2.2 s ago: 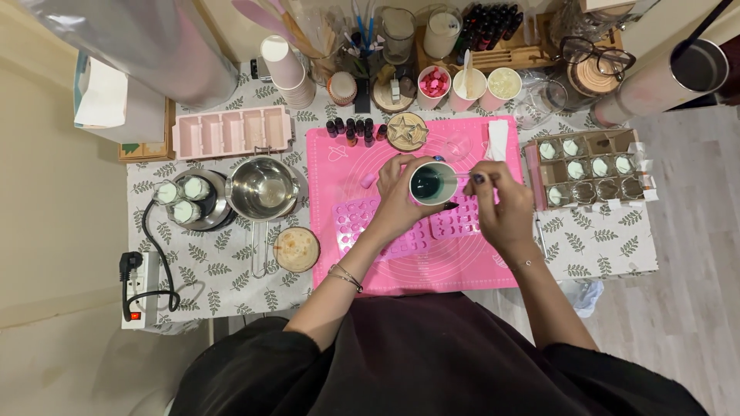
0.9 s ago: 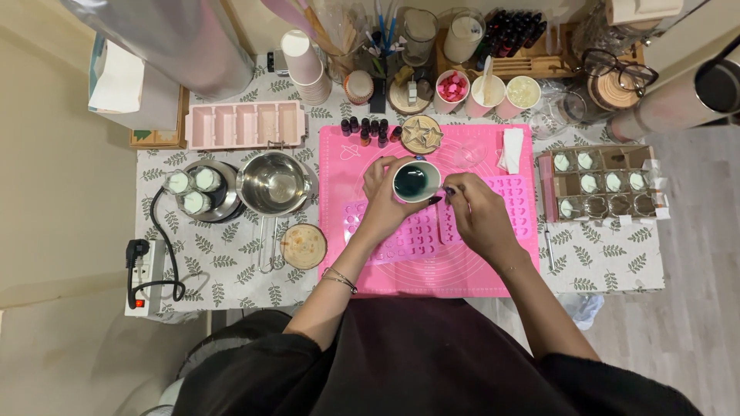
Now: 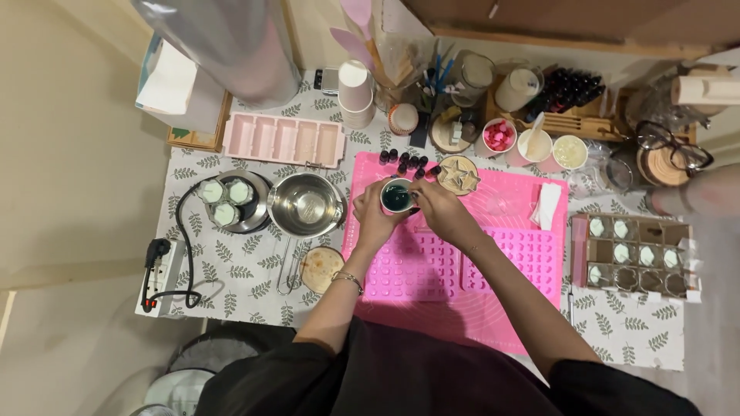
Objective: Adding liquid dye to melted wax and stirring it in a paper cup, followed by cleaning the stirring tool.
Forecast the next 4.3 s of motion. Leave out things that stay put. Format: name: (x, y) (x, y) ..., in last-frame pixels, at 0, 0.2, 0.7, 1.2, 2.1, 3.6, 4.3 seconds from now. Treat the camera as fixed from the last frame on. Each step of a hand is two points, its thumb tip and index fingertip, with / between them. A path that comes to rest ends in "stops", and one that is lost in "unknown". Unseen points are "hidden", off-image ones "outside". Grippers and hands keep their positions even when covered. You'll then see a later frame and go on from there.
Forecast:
thin stirring rod: (410, 193) (412, 191) (412, 189) (416, 188) (433, 188) (433, 186) (434, 198)
white tissue: (546, 205) (546, 205) (546, 205) (546, 205) (546, 205) (405, 344) (370, 309)
left hand: (413, 212)/(394, 180) (412, 211)/(392, 179) (412, 233)/(374, 200) (415, 254)/(393, 232) (555, 231)/(539, 217) (382, 341)/(387, 322) (341, 317)/(347, 314)
right hand: (415, 196)/(413, 190) (421, 194)/(416, 189) (420, 190)/(416, 186) (429, 184)/(423, 180) (442, 197)/(436, 186) (473, 186)/(462, 185) (486, 204)/(475, 204)

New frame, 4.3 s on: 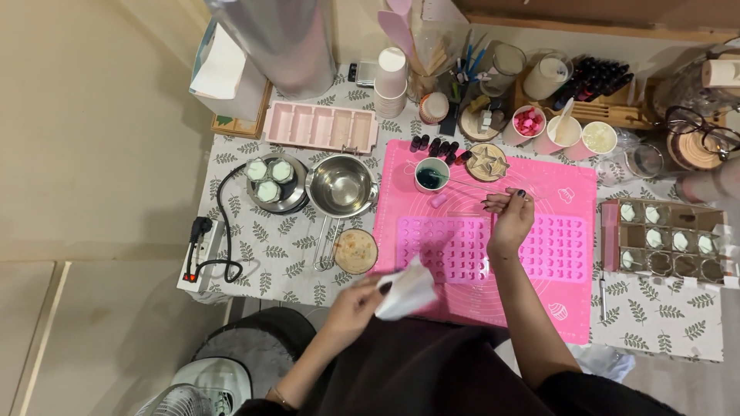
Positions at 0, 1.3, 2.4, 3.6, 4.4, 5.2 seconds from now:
thin stirring rod: (468, 186) (465, 191) (457, 193) (478, 209) (448, 215) (435, 217)
white tissue: (406, 291) (410, 239) (396, 266) (431, 196) (392, 181) (407, 182)
left hand: (381, 295)/(385, 294) (383, 238)/(395, 235) (375, 283)/(387, 267) (373, 185)/(409, 177) (374, 189)/(379, 193) (381, 184)/(390, 186)
right hand: (522, 191)/(510, 192) (495, 194)/(486, 193) (483, 196)/(476, 195) (539, 219)/(525, 222) (483, 227)/(469, 228) (449, 236)/(437, 238)

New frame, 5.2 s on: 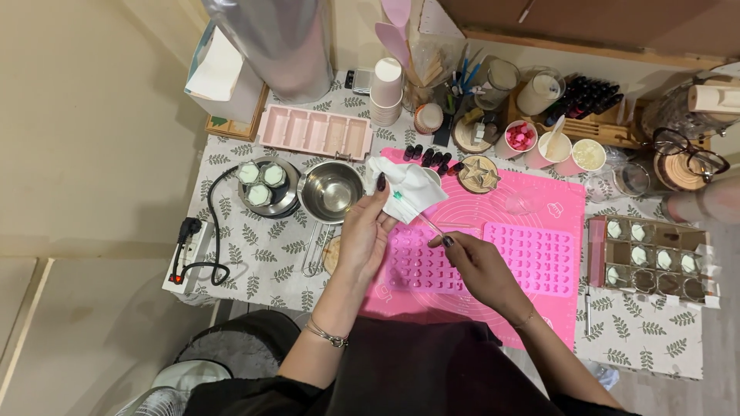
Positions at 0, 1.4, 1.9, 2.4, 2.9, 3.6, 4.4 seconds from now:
thin stirring rod: (432, 225) (436, 221) (464, 217) (445, 219) (446, 222) (447, 200) (420, 223)
white tissue: (406, 190) (408, 185) (391, 171) (419, 182) (411, 190) (419, 193) (408, 184)
left hand: (381, 190)/(390, 193) (386, 184)/(395, 185) (369, 173)/(379, 171) (393, 193)/(403, 194) (403, 196)/(413, 194) (403, 201)/(409, 180) (356, 203)/(388, 189)
right hand: (445, 244)/(434, 246) (457, 242)/(448, 241) (493, 247)/(494, 238) (457, 234)/(443, 243) (453, 238)/(455, 234) (478, 242)/(462, 250) (436, 244)/(422, 253)

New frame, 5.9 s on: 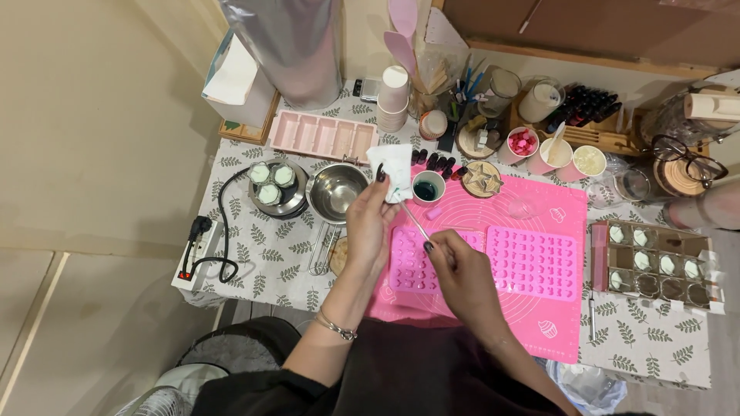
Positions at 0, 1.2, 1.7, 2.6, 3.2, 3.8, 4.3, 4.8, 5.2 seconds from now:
thin stirring rod: (416, 223) (456, 163) (432, 206) (401, 193) (468, 241) (579, 220) (500, 214) (459, 243) (449, 236)
white tissue: (391, 171) (409, 185) (416, 181) (408, 196) (387, 162) (460, 203) (416, 217) (415, 223) (421, 198)
left hand: (382, 182)/(390, 185) (394, 202)/(412, 192) (406, 198)/(420, 184) (402, 197)/(418, 199) (377, 161)/(390, 150) (448, 206)/(459, 191) (410, 219)/(413, 210) (413, 236)/(407, 230) (421, 235)/(401, 221)
right hand: (430, 247)/(431, 246) (465, 219)/(449, 212) (448, 236)/(430, 235) (430, 241)/(429, 223) (491, 279)/(473, 275) (516, 264)/(520, 244) (467, 233)/(461, 226) (446, 246)/(446, 248) (441, 238)/(433, 238)

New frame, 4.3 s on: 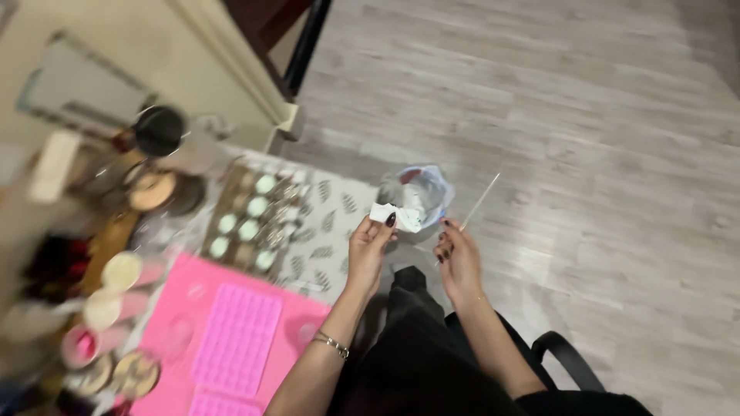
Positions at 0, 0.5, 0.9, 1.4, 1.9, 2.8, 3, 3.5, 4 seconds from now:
thin stirring rod: (478, 205) (448, 223) (438, 212) (418, 192) (422, 212) (448, 266) (455, 250) (475, 239) (481, 238)
white tissue: (397, 217) (401, 223) (404, 198) hidden hidden hidden hidden hidden hidden
pink silicone mold: (403, 261) (403, 261) (403, 261) (403, 261) (403, 261) (403, 261) (403, 261) (419, 253) (412, 247)
left hand: (390, 221)/(392, 211) (401, 236)/(395, 231) (408, 234)/(388, 223) (367, 222)/(355, 201) (322, 256)/(302, 244) (362, 242)/(340, 219) (390, 234)/(371, 209) (365, 249)/(358, 242) (361, 233)/(359, 234)
right hand: (448, 227)/(443, 221) (433, 242)/(434, 244) (427, 235)/(420, 236) (419, 206)/(409, 207) (407, 259)/(396, 258) (453, 254)/(446, 248) (455, 248)/(447, 243) (469, 257)/(467, 253) (476, 258)/(473, 255)

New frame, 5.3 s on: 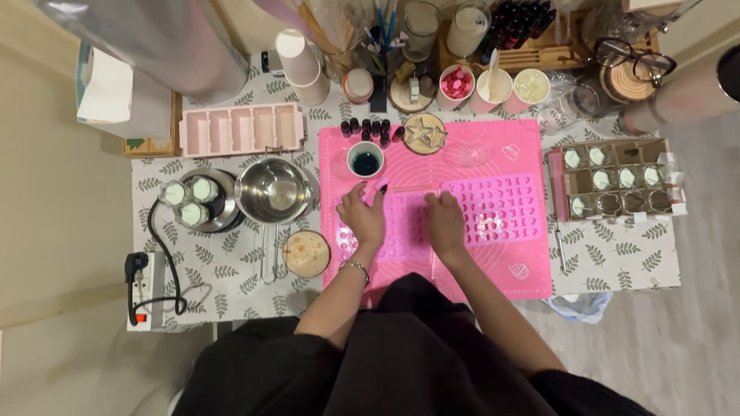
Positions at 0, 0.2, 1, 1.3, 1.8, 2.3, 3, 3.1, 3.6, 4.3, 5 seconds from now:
dropper with pink bulb: hidden hidden (430, 191) (442, 188) (443, 192) (440, 199) (433, 198) (429, 192) (428, 190) (484, 187) (499, 210)
left hand: (382, 194)/(365, 185) (385, 191)/(370, 188) (398, 189)/(405, 178) (413, 181)/(422, 174) (420, 182)/(429, 190) (423, 188)/(427, 193) (421, 196)/(417, 181) (425, 190)/(418, 180) (436, 188)/(432, 189) (484, 197)/(479, 186) (482, 208)/(471, 206)
right hand: (431, 207)/(428, 197) (422, 190)/(412, 182) (457, 207)/(447, 190) (465, 206)/(460, 188) (460, 208)/(449, 186) (458, 204)/(446, 188) (442, 204)/(428, 212) (437, 199)/(426, 194) (446, 201)/(435, 214) (484, 208)/(483, 185) (495, 224)/(476, 206)

